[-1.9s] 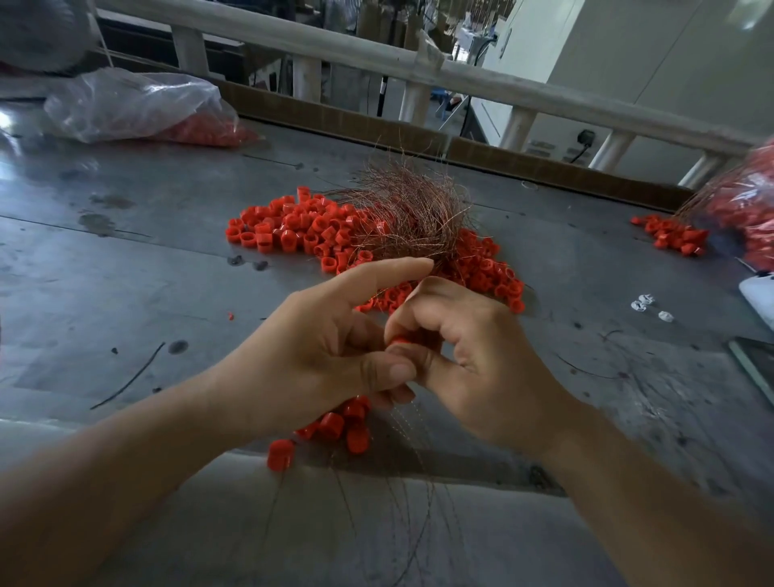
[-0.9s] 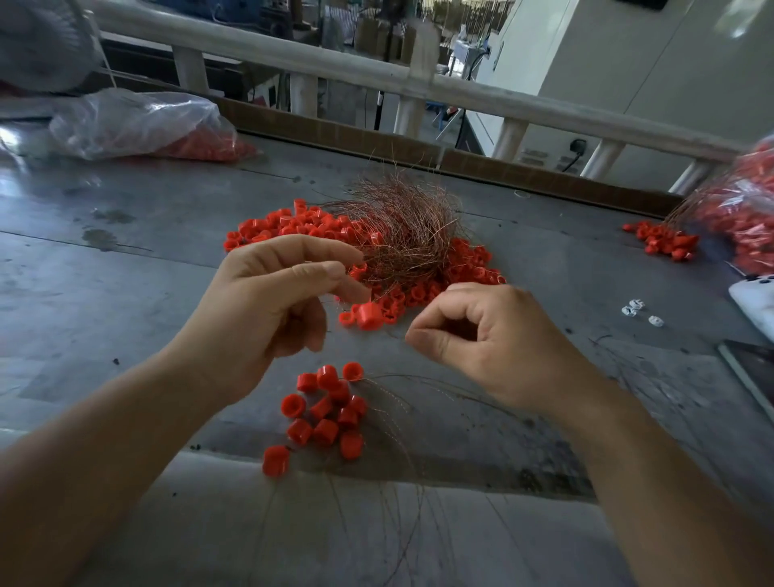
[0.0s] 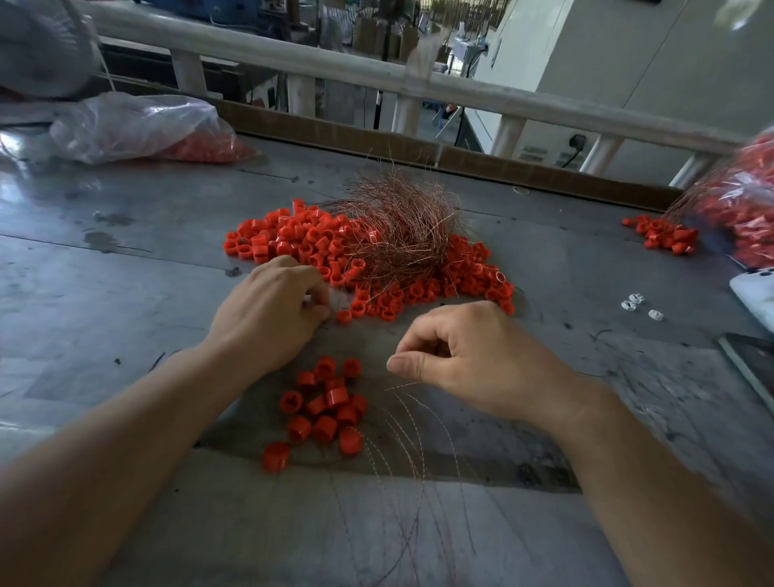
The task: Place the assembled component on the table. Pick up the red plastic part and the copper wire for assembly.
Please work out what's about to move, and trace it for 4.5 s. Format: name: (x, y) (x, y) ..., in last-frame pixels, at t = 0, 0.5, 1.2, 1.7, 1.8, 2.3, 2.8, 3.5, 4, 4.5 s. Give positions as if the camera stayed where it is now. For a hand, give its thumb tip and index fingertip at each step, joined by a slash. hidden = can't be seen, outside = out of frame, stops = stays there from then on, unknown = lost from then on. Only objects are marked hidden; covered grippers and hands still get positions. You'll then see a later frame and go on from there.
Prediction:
red plastic cap: (343, 286) (348, 281) (386, 327) (396, 339) (396, 338) (394, 337) (388, 326) (390, 337) (378, 296) (380, 302)
thin copper wire: hidden hidden (434, 268) (411, 299) (406, 299) (411, 292) (452, 253) (404, 310) (426, 270) (399, 303)
left hand: (326, 301)/(329, 300) (357, 293)/(372, 272) (401, 346)/(410, 320) (398, 355)/(419, 324) (394, 352)/(419, 320) (401, 357)/(412, 335) (393, 347)/(407, 318) (391, 357)/(408, 330) (374, 331)/(401, 271) (373, 339)/(402, 268)
right hand: (378, 357)/(391, 364) (463, 285)/(473, 296) (432, 285)/(427, 294) (421, 294)/(417, 279) (416, 296)/(409, 288) (415, 293)/(415, 280) (423, 297)/(417, 290) (401, 302)/(404, 293) (441, 264)/(445, 269) (395, 304)/(398, 309)

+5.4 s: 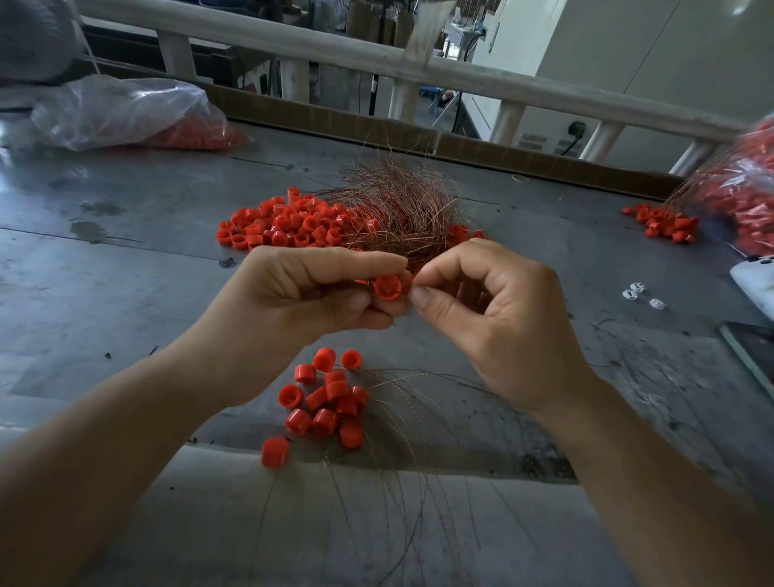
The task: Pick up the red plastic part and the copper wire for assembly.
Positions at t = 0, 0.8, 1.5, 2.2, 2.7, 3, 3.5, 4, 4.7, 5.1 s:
red plastic cap: (387, 287) (384, 284) (386, 287) (388, 293) (387, 299) (383, 297) (377, 299) (380, 302) (380, 313) (387, 311)
thin copper wire: (409, 290) (403, 297) (424, 334) (418, 341) (415, 346) (409, 347) (401, 351) (396, 355) (394, 376) (402, 388)
red plastic insert: hidden hidden hidden (500, 277) (444, 271) (425, 284) (390, 300) (392, 300) (387, 313) (392, 311)
left hand: (366, 307)/(407, 256) (368, 309)/(404, 272) (373, 312)/(407, 281) (376, 317)/(411, 287) (381, 320)/(416, 284) (373, 319)/(401, 296) (373, 319)/(403, 295) (379, 321)/(410, 286) (377, 330)/(398, 306) (378, 333)/(411, 297)
right hand: (402, 288)/(409, 295) (397, 302)/(384, 303) (410, 279)/(413, 276) (496, 271)/(494, 267) (450, 273)/(435, 264) (434, 293)/(412, 274) (377, 316)/(381, 289) (380, 316)/(382, 287) (370, 329)/(379, 304) (379, 323)/(379, 296)

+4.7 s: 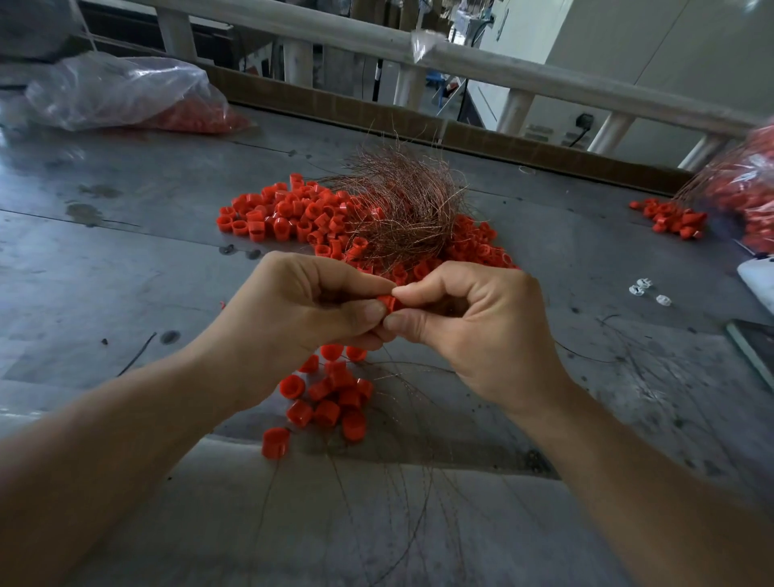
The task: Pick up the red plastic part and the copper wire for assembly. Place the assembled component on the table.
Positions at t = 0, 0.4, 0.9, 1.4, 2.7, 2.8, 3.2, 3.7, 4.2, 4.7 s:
red plastic cap: (386, 304) (393, 302) (404, 305) (399, 309) hidden hidden (338, 348) stops
thin copper wire: (399, 369) (407, 382) (414, 393) (420, 391) (390, 341) (392, 346) hidden hidden hidden hidden
left hand: (382, 322)/(405, 298) (384, 325)/(418, 288) (413, 325)/(430, 262) (413, 325)/(428, 246) (342, 345)/(373, 337) (345, 349)/(365, 353) (293, 272)/(325, 253) (325, 268)/(339, 229) (315, 276)/(326, 265) (343, 292)/(365, 265)
right hand: (374, 320)/(385, 295) (385, 314)/(385, 286) (375, 315)/(373, 315) (363, 321)/(376, 319) (390, 345)/(414, 354) (390, 348)/(412, 355) (410, 322)/(432, 328) (411, 319)/(429, 326) (415, 316)/(428, 323) (437, 292)/(440, 287)

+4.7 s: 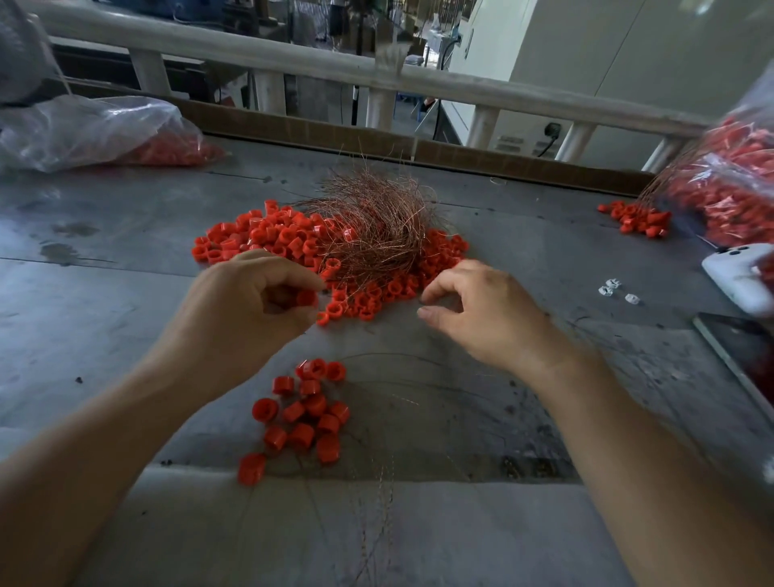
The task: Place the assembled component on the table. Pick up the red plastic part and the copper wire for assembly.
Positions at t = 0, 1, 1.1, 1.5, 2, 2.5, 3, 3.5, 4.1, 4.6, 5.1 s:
red plastic cap: (305, 297) (327, 320) (341, 332) (338, 322) (333, 307) (335, 302) (344, 297) (351, 296) (356, 305) (356, 307) (356, 300)
thin copper wire: hidden (412, 258) (389, 269) (380, 279) (369, 294) (372, 280) (368, 297) (373, 300) (378, 307) stops
left hand: (317, 312)/(334, 286) (344, 334)/(360, 308) (364, 350)/(379, 326) (370, 361)/(399, 326) (348, 335)/(364, 291) (354, 334)/(354, 288) (351, 334)/(371, 283) (342, 325)/(372, 271) (350, 324)/(379, 266) (339, 324)/(384, 273) (340, 325)/(375, 288)
right hand: (411, 306)/(414, 301) (419, 259)/(412, 222) (393, 273)/(392, 228) (335, 323)/(348, 235) (377, 288)/(370, 287) (386, 277)/(382, 288) (374, 296)/(365, 303) (373, 301)/(370, 315) (377, 310)/(366, 312) (376, 308)/(373, 317) (384, 314)/(383, 309)

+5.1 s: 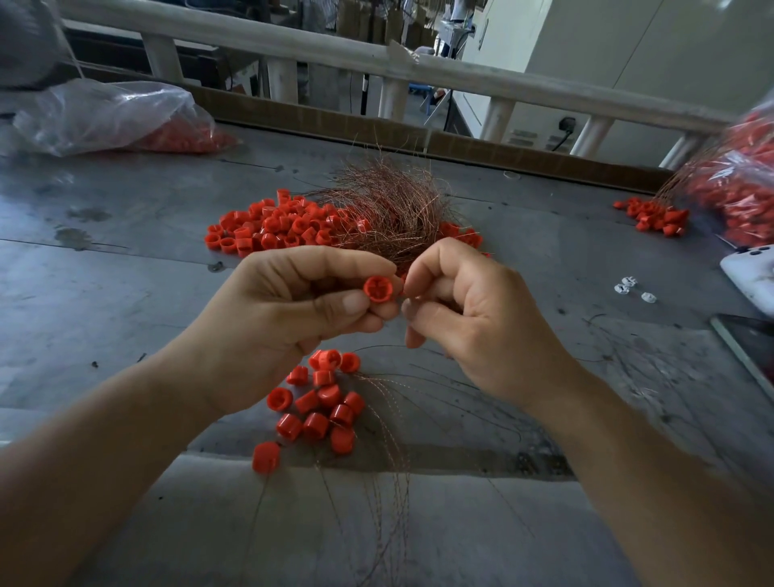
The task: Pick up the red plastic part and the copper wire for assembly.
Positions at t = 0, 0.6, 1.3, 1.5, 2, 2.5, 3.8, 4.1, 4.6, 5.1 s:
thin copper wire: (403, 299) (397, 294) (395, 296) (395, 297) (398, 298) (400, 301) hidden hidden (418, 342) (416, 348)
red plastic insert: hidden hidden hidden hidden hidden hidden (501, 294) (508, 285) (431, 265) (405, 290)
left hand: (361, 314)/(397, 278) (361, 308)/(394, 274) (362, 315)/(398, 274) (363, 315)/(399, 270) (358, 309)/(399, 272) (359, 314)/(400, 276) (354, 314)/(387, 281) (354, 312)/(388, 280) (351, 312)/(391, 282) (357, 315)/(390, 292)
right hand: (402, 305)/(403, 300) (382, 299)/(387, 295) (384, 301)/(395, 311) (387, 300)/(395, 311) (386, 303)/(398, 318) (391, 306)/(395, 318) (498, 282)/(501, 285) (502, 278)/(509, 284) (436, 270)/(421, 254) (411, 296)/(399, 282)

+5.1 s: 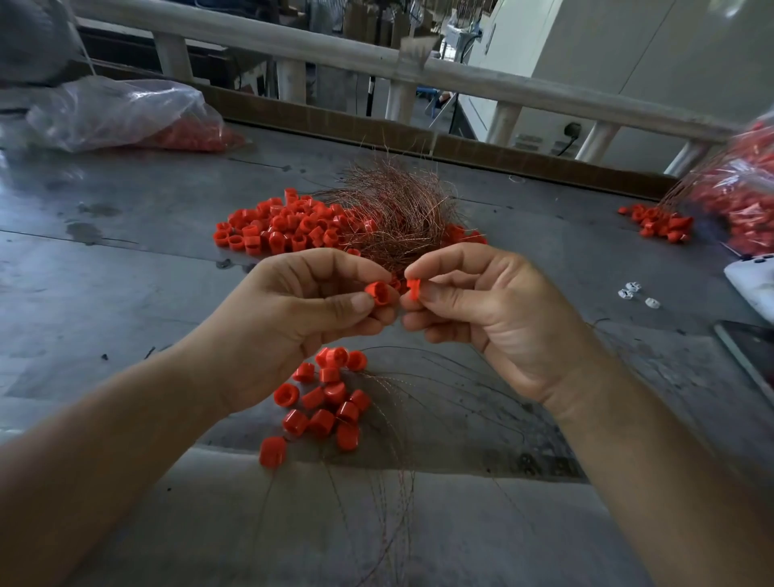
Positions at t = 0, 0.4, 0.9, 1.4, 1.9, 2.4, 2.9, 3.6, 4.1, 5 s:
red plastic cap: (379, 294) (381, 296) (377, 297) (378, 302) (379, 305) (383, 310) (393, 315) (382, 321) (340, 286) (343, 360)
thin copper wire: (423, 347) hidden hidden hidden hidden hidden hidden (399, 397) (375, 296) (369, 364)
red plastic insert: (414, 289) (411, 289) (405, 289) (389, 303) (386, 306) (388, 309) (395, 315) (384, 320) hidden hidden
left hand: (366, 313)/(398, 291) (379, 319)/(396, 291) (367, 318)/(399, 294) (373, 321)/(406, 293) (376, 321)/(401, 297) (374, 326)/(409, 303) (393, 325)/(414, 280) (407, 335)/(425, 270) (353, 288)/(380, 243) (297, 276)/(314, 251)
right hand: (419, 295)/(407, 282) (418, 298)/(402, 282) (391, 306)/(396, 279) (376, 320)/(375, 291) (379, 317)/(379, 286) (376, 321)/(380, 290) (370, 314)/(363, 310) (360, 329)/(368, 324) (391, 297)/(379, 292) (365, 361)/(372, 359)

